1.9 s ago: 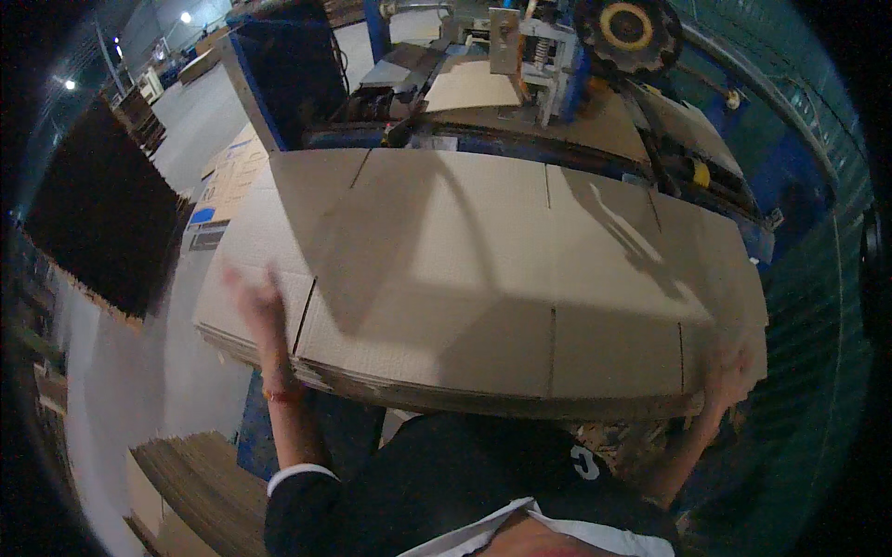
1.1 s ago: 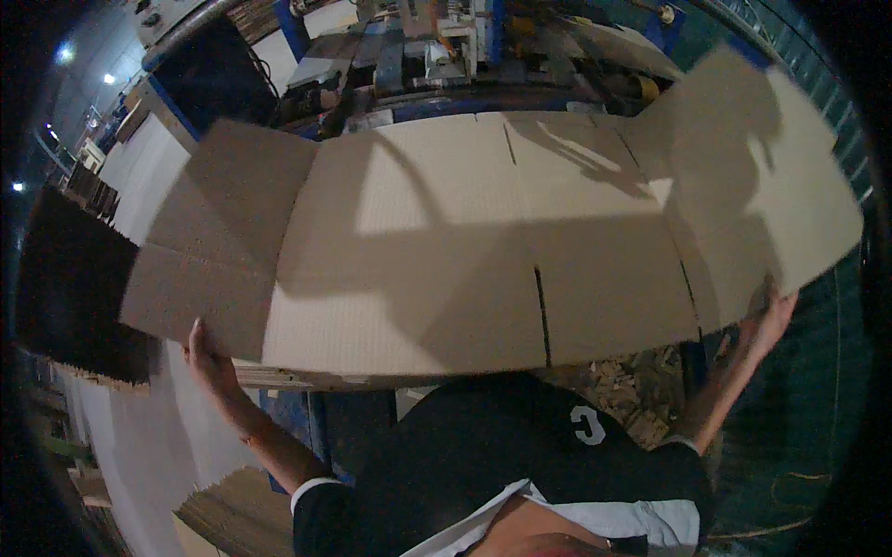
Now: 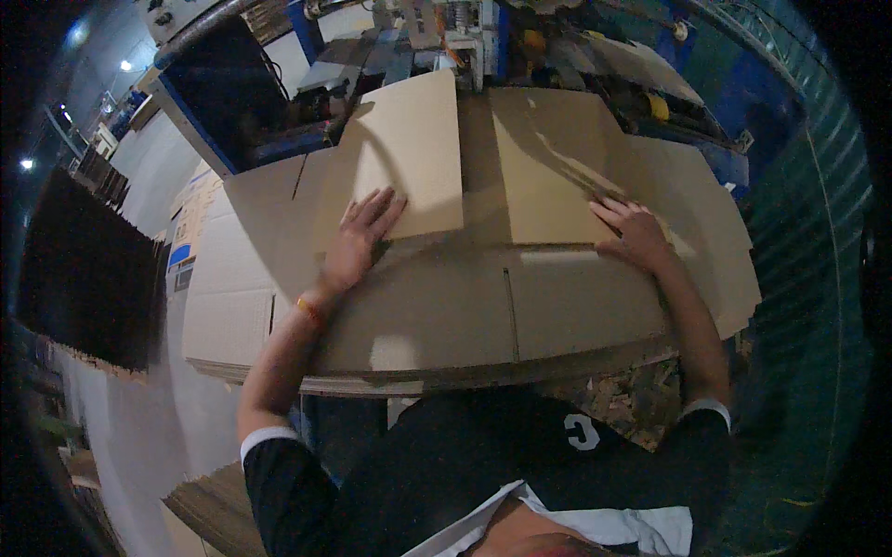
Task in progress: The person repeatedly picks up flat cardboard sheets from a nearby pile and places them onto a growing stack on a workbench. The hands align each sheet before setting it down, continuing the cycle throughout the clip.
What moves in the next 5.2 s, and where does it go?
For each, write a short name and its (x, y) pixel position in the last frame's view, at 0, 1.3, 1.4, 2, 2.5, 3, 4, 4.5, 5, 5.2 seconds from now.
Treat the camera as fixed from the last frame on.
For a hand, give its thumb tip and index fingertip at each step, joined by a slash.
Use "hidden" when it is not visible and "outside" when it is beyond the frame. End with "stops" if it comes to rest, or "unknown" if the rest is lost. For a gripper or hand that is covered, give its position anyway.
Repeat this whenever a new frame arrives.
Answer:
slotted brown cardboard sheet: (474, 292) (430, 232) (434, 235) (482, 262) (496, 206) (500, 127) hidden hidden hidden hidden
slotted brown cardboard sheet: hidden hidden hidden (245, 275) (245, 275) (245, 275) (486, 259) (504, 263) (494, 207) (482, 151)
left hand: (385, 240)/(402, 200) (206, 312)/(184, 330) (196, 330)/(183, 344) (355, 359)/(366, 324) (375, 285)/(396, 253) (359, 199)/(355, 153) (181, 318)/(188, 308) (370, 357)/(390, 330) (366, 293)/(382, 259) (388, 212)/(389, 174)
right hand: (601, 249)/(599, 208) (773, 256)/(771, 243) (780, 249)/(780, 238) (588, 379)/(575, 369) (598, 308)/(601, 255) (598, 209)/(613, 170) (767, 291)/(776, 278) (606, 372)/(590, 359) (601, 302)/(601, 250) (581, 236)/(581, 193)

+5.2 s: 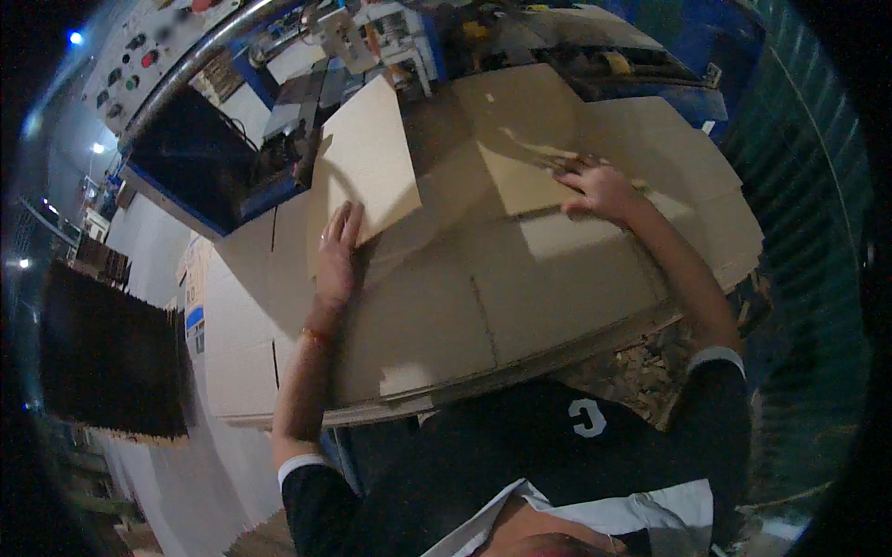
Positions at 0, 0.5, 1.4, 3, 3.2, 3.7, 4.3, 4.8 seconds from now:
slotted brown cardboard sheet: (446, 156) (426, 84) hidden hidden hidden hidden hidden hidden
slotted brown cardboard sheet: (460, 285) (460, 285) (440, 285) (425, 74) hidden hidden hidden hidden
slotted brown cardboard sheet: hidden hidden hidden (476, 251) (471, 255) (460, 237) (476, 261) (454, 156)
left hand: (368, 238)/(360, 203) (225, 356)/(196, 369) (230, 398)/(233, 383) (235, 373)/(213, 378) (228, 375)/(212, 381) (201, 378)/(201, 365) (364, 380)/(371, 348) (357, 242)/(354, 205)
right hand: (564, 215)/(555, 171) (697, 220)/(724, 204) (744, 285)/(764, 263) (707, 237)/(740, 235) (710, 233)/(737, 232) (775, 167)/(783, 156) (604, 350)/(585, 337) (564, 206)/(556, 163)

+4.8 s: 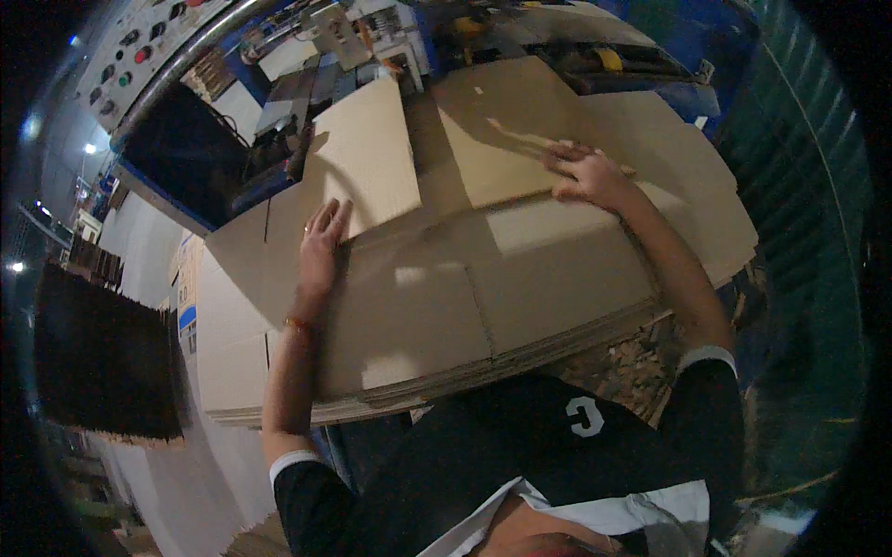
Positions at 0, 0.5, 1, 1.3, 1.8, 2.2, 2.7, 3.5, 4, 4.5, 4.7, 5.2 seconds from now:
slotted brown cardboard sheet: (446, 150) (422, 80) hidden hidden hidden hidden hidden hidden hidden hidden hidden hidden
slotted brown cardboard sheet: (460, 272) (460, 272) (453, 254) (449, 255) (462, 263) (460, 203) (440, 125) hidden hidden hidden hidden hidden
slotted brown cardboard sheet: hidden hidden hidden hidden (240, 314) (240, 314) (240, 314) (449, 240) (442, 289) (456, 232) (454, 180) (434, 94)
left hand: (349, 238)/(346, 200) (217, 337)/(188, 346) (201, 373)/(208, 389) (200, 373)/(203, 365) (355, 380)/(362, 351) (356, 310)/(358, 274) (299, 252)/(269, 226) (200, 381)/(188, 396) (268, 398)/(256, 380) (348, 351)/(353, 310) (345, 287)/(342, 245) (282, 268)/(256, 248)
right hand: (557, 200)/(549, 157) (685, 229)/(714, 221) (739, 199)/(754, 195) (770, 178)/(779, 161) (595, 355)/(576, 344) (575, 279)/(559, 236) (580, 192)/(585, 150) (752, 176)/(759, 168) (628, 353)/(625, 337) (592, 309)/(581, 266) (574, 254)/(562, 202) (605, 193)/(621, 156)

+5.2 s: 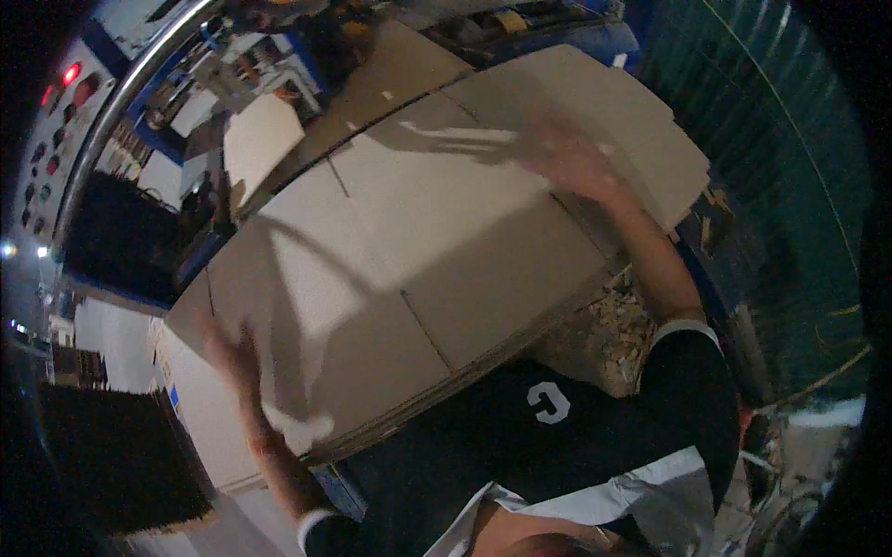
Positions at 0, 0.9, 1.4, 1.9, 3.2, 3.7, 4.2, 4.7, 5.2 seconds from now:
slotted brown cardboard sheet: (404, 267) (374, 262) (406, 296) (407, 244) hidden hidden hidden hidden hidden
slotted brown cardboard sheet: hidden hidden (207, 417) (207, 417) (422, 258) (365, 294) (391, 299) (371, 224) (339, 148)
left hand: (238, 329)/(208, 317) (161, 470)/(156, 479) (278, 460)/(256, 443) (359, 388)/(362, 354) (214, 448)/(204, 461) (198, 452)/(198, 455) (327, 426)/(316, 401) (309, 363)/(298, 321) (267, 242)/(258, 210)
right hand: (533, 162)/(542, 118) (671, 158)/(687, 153) (620, 301)/(615, 276) (565, 276)/(541, 264) (648, 162)/(666, 153) (702, 78)/(704, 62) (573, 325)/(547, 323) (542, 248)/(513, 204) (460, 149)/(452, 114)

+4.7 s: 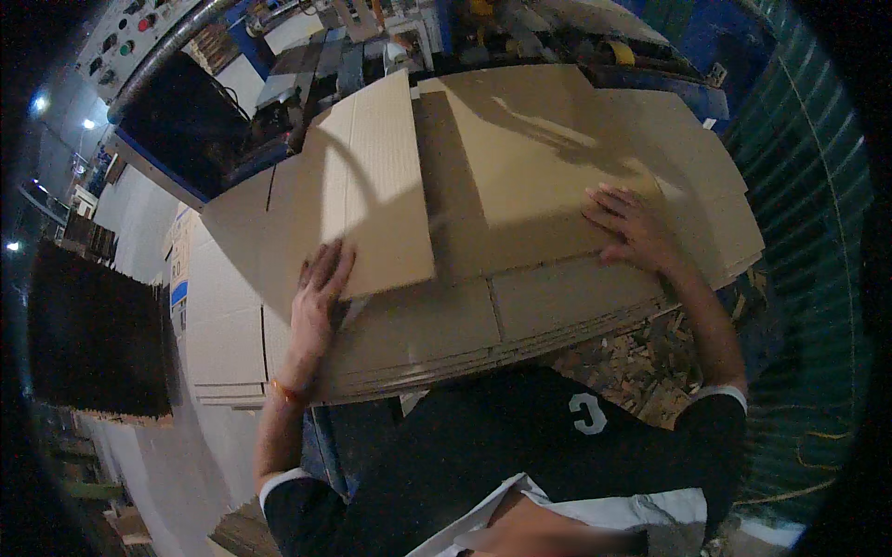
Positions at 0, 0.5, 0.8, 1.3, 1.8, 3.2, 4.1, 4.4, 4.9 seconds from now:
slotted brown cardboard sheet: (471, 178) (444, 106) (447, 57) hidden hidden hidden hidden hidden hidden
slotted brown cardboard sheet: (467, 313) (467, 313) (467, 313) (467, 234) (461, 259) (487, 219) (507, 199) (512, 195) (473, 207)
left hand: (342, 296)/(350, 251) (337, 170)/(340, 137) (250, 271)/(219, 255) (202, 349)/(180, 355) (195, 372)/(194, 360) (384, 274)/(386, 246) (424, 217)/(430, 228) (401, 327)/(391, 296) (378, 339)/(374, 291)
right hand: (598, 263)/(585, 214) (549, 149)/(551, 116) (665, 207)/(696, 187) (715, 226)/(734, 214) (775, 254)/(790, 232) (630, 132)/(625, 128) (600, 131)/(585, 143) (616, 136)/(610, 133) (631, 300)/(633, 241)

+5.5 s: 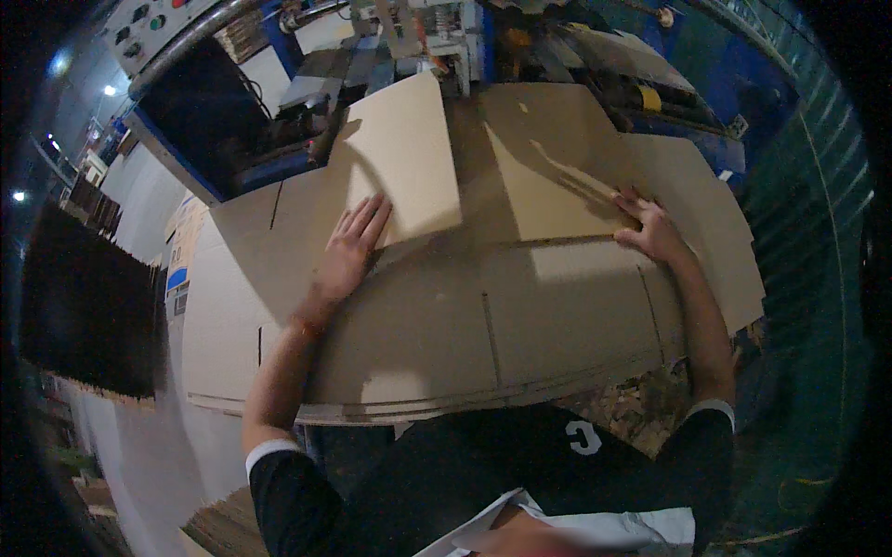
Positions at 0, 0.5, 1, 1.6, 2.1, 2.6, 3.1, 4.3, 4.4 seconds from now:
slotted brown cardboard sheet: (481, 167) (445, 103) hidden hidden hidden hidden hidden hidden hidden
slotted brown cardboard sheet: (474, 299) (474, 299) (400, 282) (458, 304) (476, 276) (486, 275) (479, 266) (467, 263) (472, 257)
left hand: (372, 239)/(387, 204) (361, 223)/(325, 186) (217, 345)/(190, 356) (212, 391)/(203, 376) (360, 383)/(382, 352) (391, 416)/(412, 398) (291, 377)/(293, 365) (315, 246)/(312, 243) (316, 244)/(314, 241)
right hand: (619, 237)/(620, 203) (639, 227)/(643, 200) (730, 286)/(744, 278) (720, 357)/(743, 332) (597, 376)/(581, 357) (640, 272)/(644, 246) (649, 195)/(645, 191) (450, 254)/(463, 259) (476, 254)/(497, 256)

